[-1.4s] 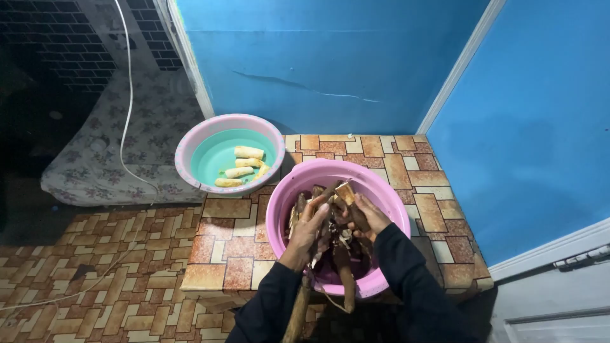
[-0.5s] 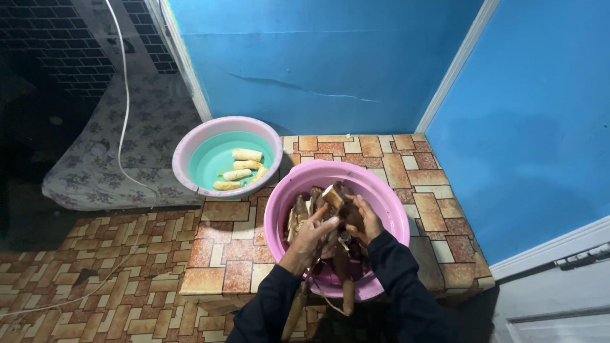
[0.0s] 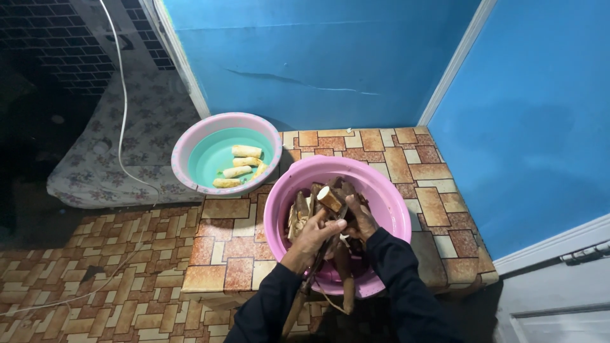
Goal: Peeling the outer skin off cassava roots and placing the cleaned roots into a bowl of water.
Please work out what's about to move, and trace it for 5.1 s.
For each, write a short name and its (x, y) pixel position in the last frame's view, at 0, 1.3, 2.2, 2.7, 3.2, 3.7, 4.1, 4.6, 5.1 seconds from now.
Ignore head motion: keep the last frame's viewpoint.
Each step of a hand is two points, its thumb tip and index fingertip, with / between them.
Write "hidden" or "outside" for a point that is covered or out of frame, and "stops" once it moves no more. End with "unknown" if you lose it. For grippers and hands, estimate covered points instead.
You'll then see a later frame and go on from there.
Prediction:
left hand: (343, 223)/(340, 210) (346, 223)/(342, 214) (338, 220)/(334, 220) (340, 224)/(335, 222) (338, 224)/(333, 216) (342, 222)/(338, 216) (342, 221)/(336, 220) (343, 235)/(336, 227) (334, 220)/(330, 213)
right hand: (346, 196)/(342, 210) (348, 204)/(345, 210) (353, 196)/(356, 209) (342, 213)/(348, 207) (351, 199)/(357, 216) (345, 204)/(337, 207) (345, 205)/(347, 224) (335, 194)/(324, 206) (347, 185)/(331, 212)

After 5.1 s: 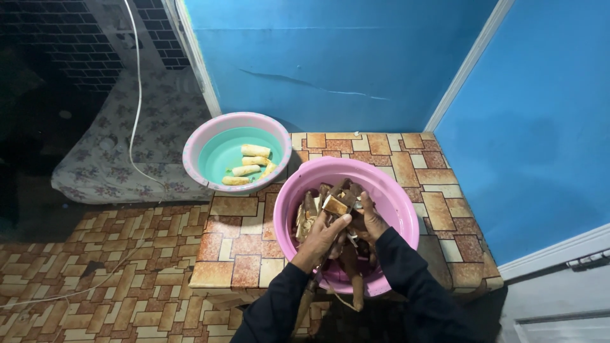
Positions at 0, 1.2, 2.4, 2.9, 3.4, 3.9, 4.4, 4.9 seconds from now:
cassava root piece: (349, 211) (356, 207) (366, 210) (363, 203) (364, 204) (361, 203) stops
left hand: (348, 217)/(343, 210) (352, 221)/(352, 212) (353, 232)/(358, 211) (349, 226)/(352, 206) (351, 231)/(353, 207) (351, 230)/(353, 205) (354, 231)/(351, 204) (354, 232)/(363, 207)
right hand: (360, 184)/(343, 211) (369, 205)/(367, 209) (380, 198)/(369, 213) (378, 197)/(376, 212) (351, 218)/(364, 215) (350, 222)/(361, 202) (367, 209)/(370, 221) (354, 218)/(368, 222)

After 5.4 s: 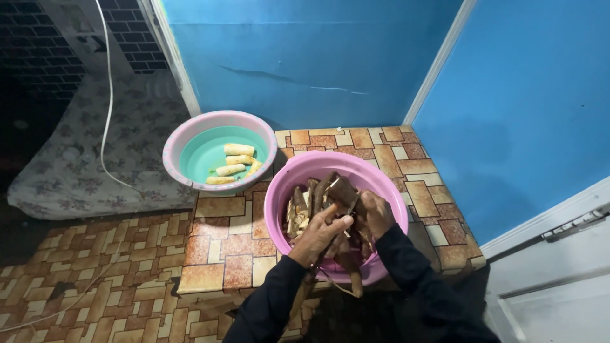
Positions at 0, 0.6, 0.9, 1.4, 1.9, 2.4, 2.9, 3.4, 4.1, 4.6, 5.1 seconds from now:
cassava root piece: (351, 198) (346, 204) (347, 207) (344, 209) (347, 211) (346, 211) (344, 209) (341, 206) (343, 207) (348, 201) (347, 191)
left hand: (348, 222)/(350, 202) (348, 221)/(350, 209) (351, 224)/(353, 217) (351, 223)/(350, 213) (355, 230)/(353, 215) (352, 229)/(349, 229) (352, 230)/(348, 231) (350, 223)/(348, 212) (355, 223)/(357, 215) (326, 195)/(333, 220) (326, 200)/(333, 193)
right hand: (359, 193)/(355, 204) (343, 210)/(354, 223) (347, 212)/(362, 224) (351, 199)/(362, 232) (354, 200)/(356, 228) (351, 204)/(363, 230) (348, 208)/(369, 229) (346, 200)/(358, 223) (347, 200)/(355, 221) (368, 185)/(337, 196) (349, 184)/(346, 182)

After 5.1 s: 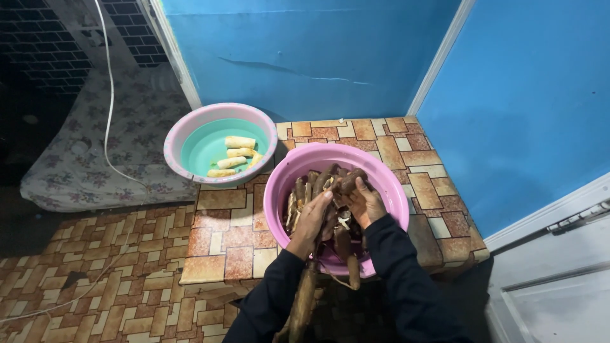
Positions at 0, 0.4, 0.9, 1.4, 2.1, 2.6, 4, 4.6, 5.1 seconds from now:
long knife with wooden handle: (315, 255) (316, 257) (289, 252) (292, 254) (297, 240) (312, 253) (311, 257) stops
left hand: (329, 191)/(337, 184) (321, 191)/(323, 180) (281, 174)/(293, 203) (298, 190)/(304, 194) (306, 179)/(313, 169) (343, 202)/(345, 184) (348, 204)/(342, 183) (337, 200)/(336, 181) (345, 204)/(338, 181)
right hand: (354, 176)/(351, 174) (356, 178)/(357, 171) (352, 180)/(355, 184) (342, 196)/(349, 178) (351, 167)/(354, 158) (343, 158)/(353, 172) (351, 175)/(352, 178) stops

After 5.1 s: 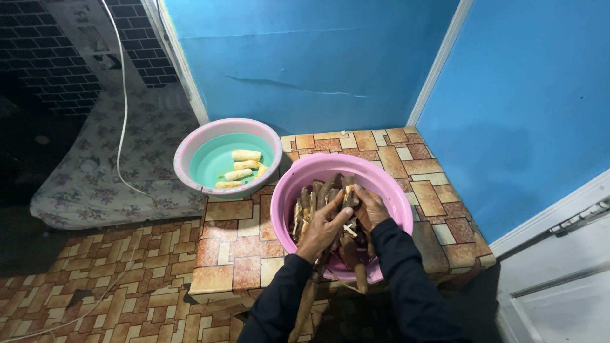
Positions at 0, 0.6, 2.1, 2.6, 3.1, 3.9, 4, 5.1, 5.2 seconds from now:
left hand: (350, 209)/(343, 188) (346, 206)/(341, 190) (343, 206)/(342, 190) (335, 202)/(345, 194) (340, 206)/(342, 189) (329, 192)/(328, 228) (333, 203)/(343, 196) (343, 207)/(344, 191) (340, 205)/(346, 195)
right hand: (355, 187)/(351, 186) (351, 189)/(349, 188) (351, 192)/(351, 188) (354, 186)/(354, 185) (356, 185)/(357, 178) stops

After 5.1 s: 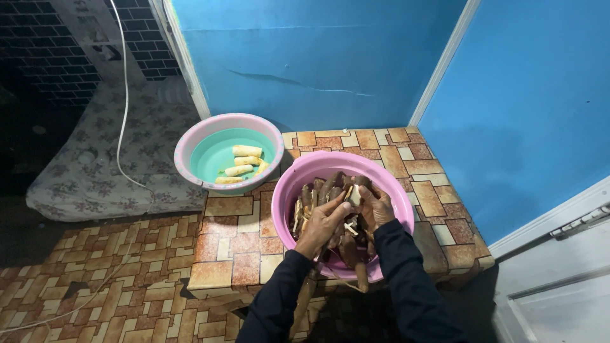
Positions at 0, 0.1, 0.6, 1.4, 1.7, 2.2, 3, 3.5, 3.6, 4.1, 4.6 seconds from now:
left hand: (344, 206)/(346, 190) (342, 204)/(348, 194) (333, 193)/(331, 227) (347, 206)/(349, 191) (341, 202)/(347, 190) (342, 206)/(344, 189) (333, 196)/(339, 218) (331, 185)/(332, 223) (327, 189)/(329, 221) (339, 200)/(342, 197) (353, 208)/(348, 186)

